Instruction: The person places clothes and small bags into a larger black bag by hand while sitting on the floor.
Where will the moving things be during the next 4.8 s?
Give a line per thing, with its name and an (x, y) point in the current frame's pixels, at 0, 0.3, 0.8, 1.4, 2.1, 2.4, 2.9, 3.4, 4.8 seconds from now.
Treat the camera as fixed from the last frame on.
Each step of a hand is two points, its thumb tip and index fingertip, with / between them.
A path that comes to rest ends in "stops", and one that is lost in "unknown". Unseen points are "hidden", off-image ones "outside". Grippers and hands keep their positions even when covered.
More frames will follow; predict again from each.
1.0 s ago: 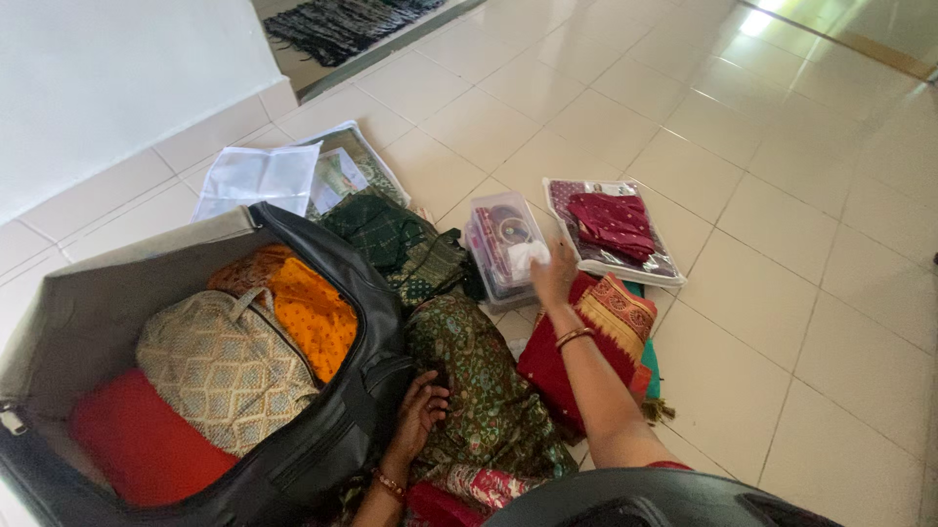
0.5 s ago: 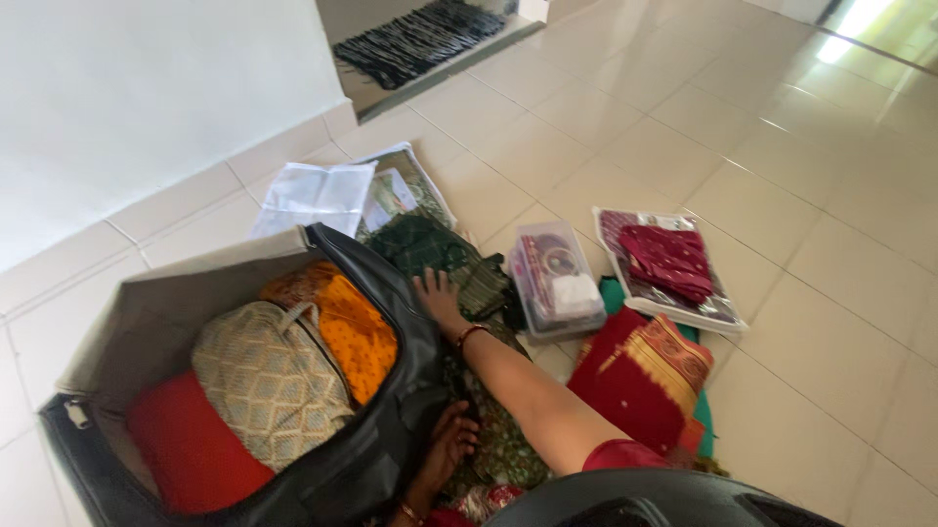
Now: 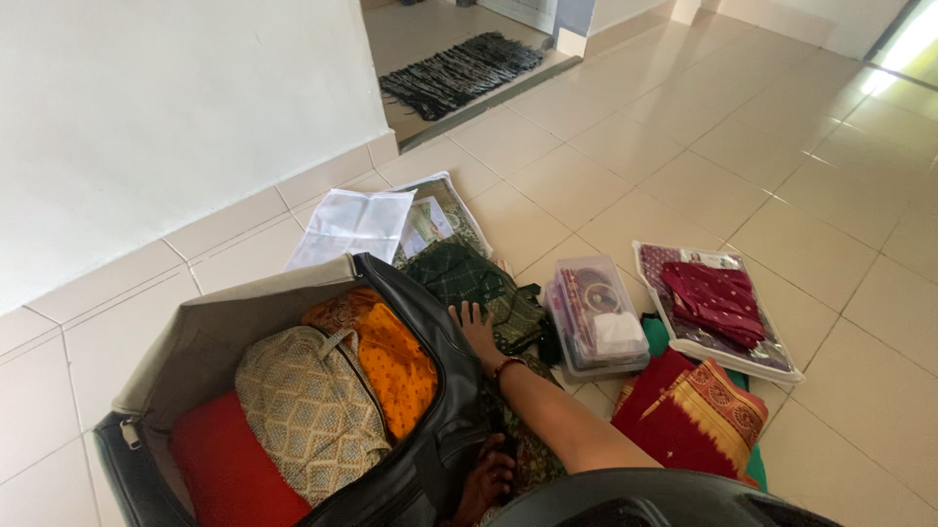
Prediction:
green saree with gold pattern: (472, 287) (471, 291) (492, 266) (542, 258) (409, 433) (407, 433) (401, 433) (416, 445) (386, 429)
left hand: (494, 444)/(504, 429) (517, 448)/(521, 433) (447, 411)/(459, 394) (418, 394)/(421, 356) (375, 431)/(398, 391) (385, 450)/(409, 411) (390, 441)/(399, 407) (383, 436)/(398, 401) (429, 502)/(377, 446)
right hand: (441, 347)/(449, 299) (446, 332)/(454, 297) (511, 294)/(516, 279) (588, 278)/(582, 259) outside/(399, 506) outside/(364, 522) (406, 393)/(380, 372) outside/(392, 526) (447, 392)/(422, 396)

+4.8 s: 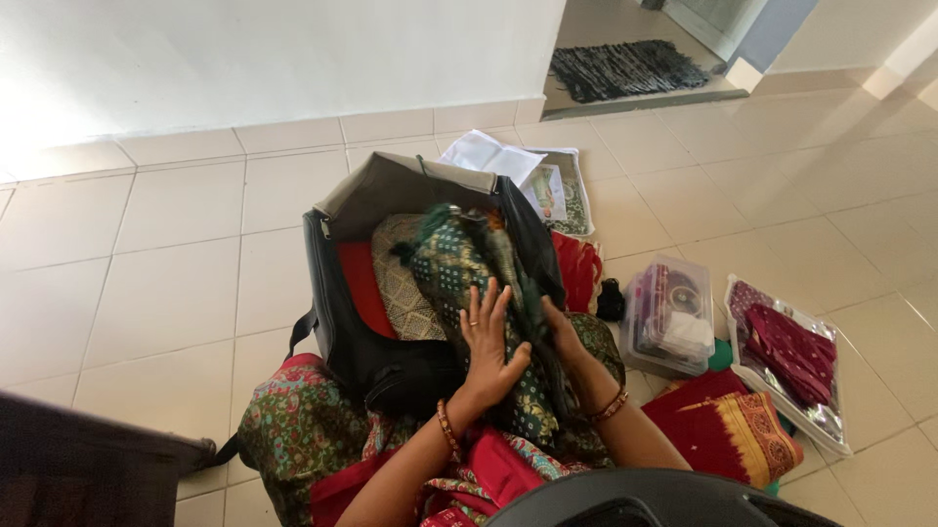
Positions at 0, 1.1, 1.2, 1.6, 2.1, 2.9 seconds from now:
green saree with gold pattern: (487, 307) (457, 352) (465, 337) (484, 316) (474, 359) (459, 287)
left hand: (526, 344)/(506, 291) (433, 360)/(415, 318) (463, 351)/(449, 304) (373, 344)/(362, 293) (374, 382)/(351, 347) (398, 324)/(371, 310)
right hand: (546, 298)/(519, 298) (495, 333)/(510, 309) (491, 339)/(493, 307) (591, 294)/(585, 303) (575, 325)/(567, 323) (525, 243)/(534, 185)

